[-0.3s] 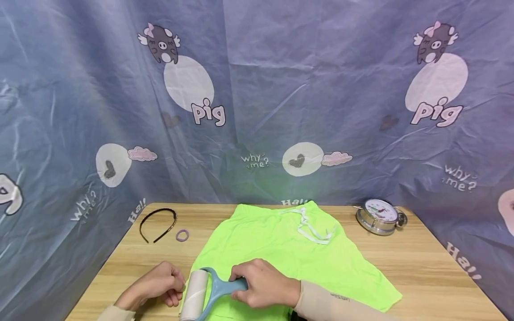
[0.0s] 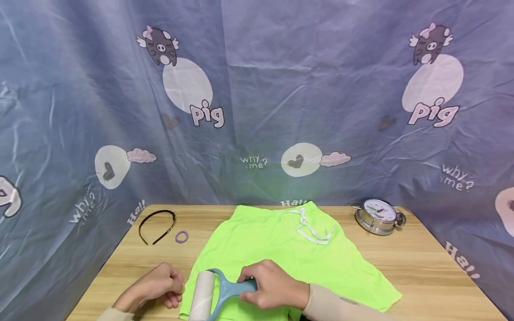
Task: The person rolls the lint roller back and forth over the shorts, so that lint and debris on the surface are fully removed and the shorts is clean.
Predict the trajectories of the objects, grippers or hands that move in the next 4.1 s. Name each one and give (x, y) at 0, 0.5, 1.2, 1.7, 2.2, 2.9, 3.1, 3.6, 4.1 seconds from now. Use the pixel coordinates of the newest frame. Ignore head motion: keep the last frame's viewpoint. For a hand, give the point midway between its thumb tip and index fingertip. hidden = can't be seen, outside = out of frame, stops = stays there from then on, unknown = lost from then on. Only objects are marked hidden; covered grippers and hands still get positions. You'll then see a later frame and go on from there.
blue-handled lint roller: (218, 293) (248, 294) (274, 294) (289, 294) (305, 295) (322, 295) (330, 296) (344, 295) (360, 293)
right hand: (244, 297) (274, 298) (300, 300) (318, 301) (335, 300) (354, 301) (362, 302) (379, 302) (399, 301)

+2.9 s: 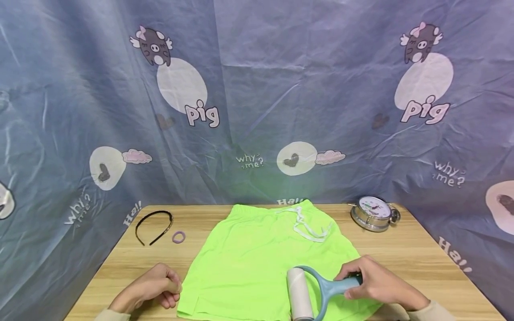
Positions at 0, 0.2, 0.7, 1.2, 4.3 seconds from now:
blue-handled lint roller: (318, 292) (325, 292) (340, 291) (356, 289) (410, 256)
right hand: (349, 297) (357, 298) (374, 297) (393, 296) (451, 276)

